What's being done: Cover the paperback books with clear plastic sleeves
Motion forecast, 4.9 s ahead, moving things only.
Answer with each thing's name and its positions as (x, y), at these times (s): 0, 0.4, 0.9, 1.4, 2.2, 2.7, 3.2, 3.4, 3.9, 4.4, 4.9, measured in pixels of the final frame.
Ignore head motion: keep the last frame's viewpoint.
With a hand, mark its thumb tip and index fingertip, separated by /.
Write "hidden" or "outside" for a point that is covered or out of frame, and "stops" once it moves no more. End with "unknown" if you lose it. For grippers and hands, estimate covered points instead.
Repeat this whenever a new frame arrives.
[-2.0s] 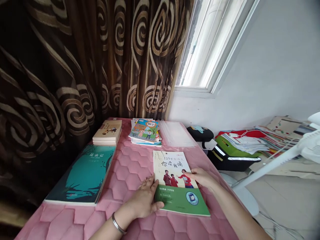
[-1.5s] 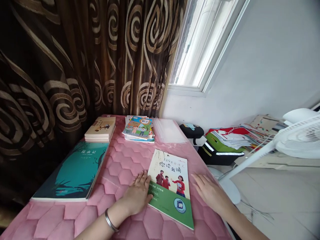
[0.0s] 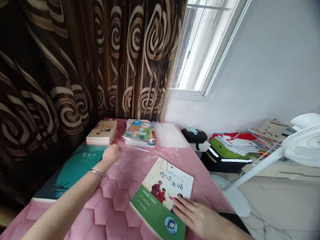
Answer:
green and white paperback book: (162, 195) (147, 196) (145, 192) (146, 193) (144, 191) stops
clear plastic book sleeve: (138, 153) (139, 141) (139, 140) (140, 147) stops
left hand: (121, 149)/(120, 152) (139, 134)/(140, 136) (138, 135)/(140, 132) (140, 187)/(139, 171) (132, 214)/(138, 187) (131, 227)/(137, 191) (125, 220)/(136, 196) (127, 215)/(136, 202) (129, 178)/(125, 186) (128, 168)/(124, 171) (125, 174)/(123, 167)
right hand: (186, 217)/(172, 210) (138, 222)/(134, 209) (132, 216)/(130, 204) (137, 215)/(133, 207) (149, 188)/(144, 174) (149, 188)/(144, 174) (148, 188)/(144, 176) (148, 188)/(144, 176) (172, 171)/(159, 174) (166, 169)/(166, 175) (173, 168)/(173, 175)

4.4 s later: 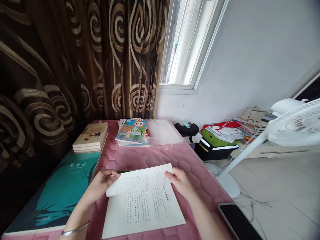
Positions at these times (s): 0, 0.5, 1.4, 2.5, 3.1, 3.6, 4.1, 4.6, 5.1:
green and white paperback book: (142, 200) (143, 200) (140, 192) (145, 190) (143, 190) (141, 191) (142, 192) (139, 191) (143, 191)
clear plastic book sleeve: (134, 149) (134, 149) (134, 149) hidden (138, 157) (136, 154) (137, 154) (134, 153) (138, 153)
left hand: (123, 177)/(119, 180) (120, 185)/(118, 176) (118, 172)/(116, 172) unknown
right hand: (165, 172)/(165, 177) (172, 169)/(172, 176) (154, 164)/(153, 154) (123, 187)/(123, 170) (122, 189)/(119, 174) (124, 187)/(118, 175) (124, 186)/(118, 176) (152, 161)/(152, 154) (161, 159)/(163, 151)

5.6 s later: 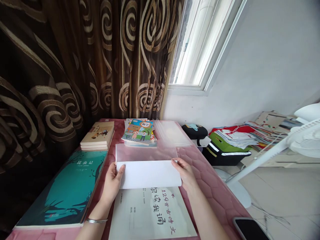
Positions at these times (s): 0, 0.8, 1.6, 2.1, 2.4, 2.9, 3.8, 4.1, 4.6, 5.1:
right hand: (171, 161)/(172, 161) (173, 160)/(174, 164) (173, 160)/(173, 163) (175, 160)/(173, 161) (177, 160)/(177, 165) (176, 162)/(176, 169) (174, 163)/(176, 170) (174, 164)/(176, 171) (174, 164)/(176, 171) (174, 164)/(174, 169)

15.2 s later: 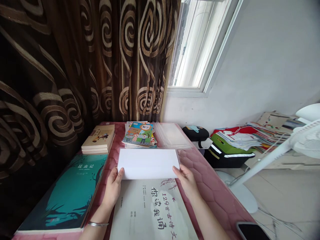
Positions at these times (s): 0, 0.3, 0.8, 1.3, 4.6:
green and white paperback book: (151, 190) (151, 190) (151, 190) (151, 190) (150, 200)
clear plastic book sleeve: (149, 154) (148, 154) (149, 154) (149, 154) (145, 162)
left hand: (124, 169)/(124, 173) (124, 169)/(124, 171) (123, 169)/(123, 172) (124, 168)/(123, 173) (152, 205)/(151, 181)
right hand: (173, 168)/(172, 171) (173, 168)/(173, 172) (173, 168)/(173, 172) (173, 168)/(171, 171) (163, 164)/(163, 163)

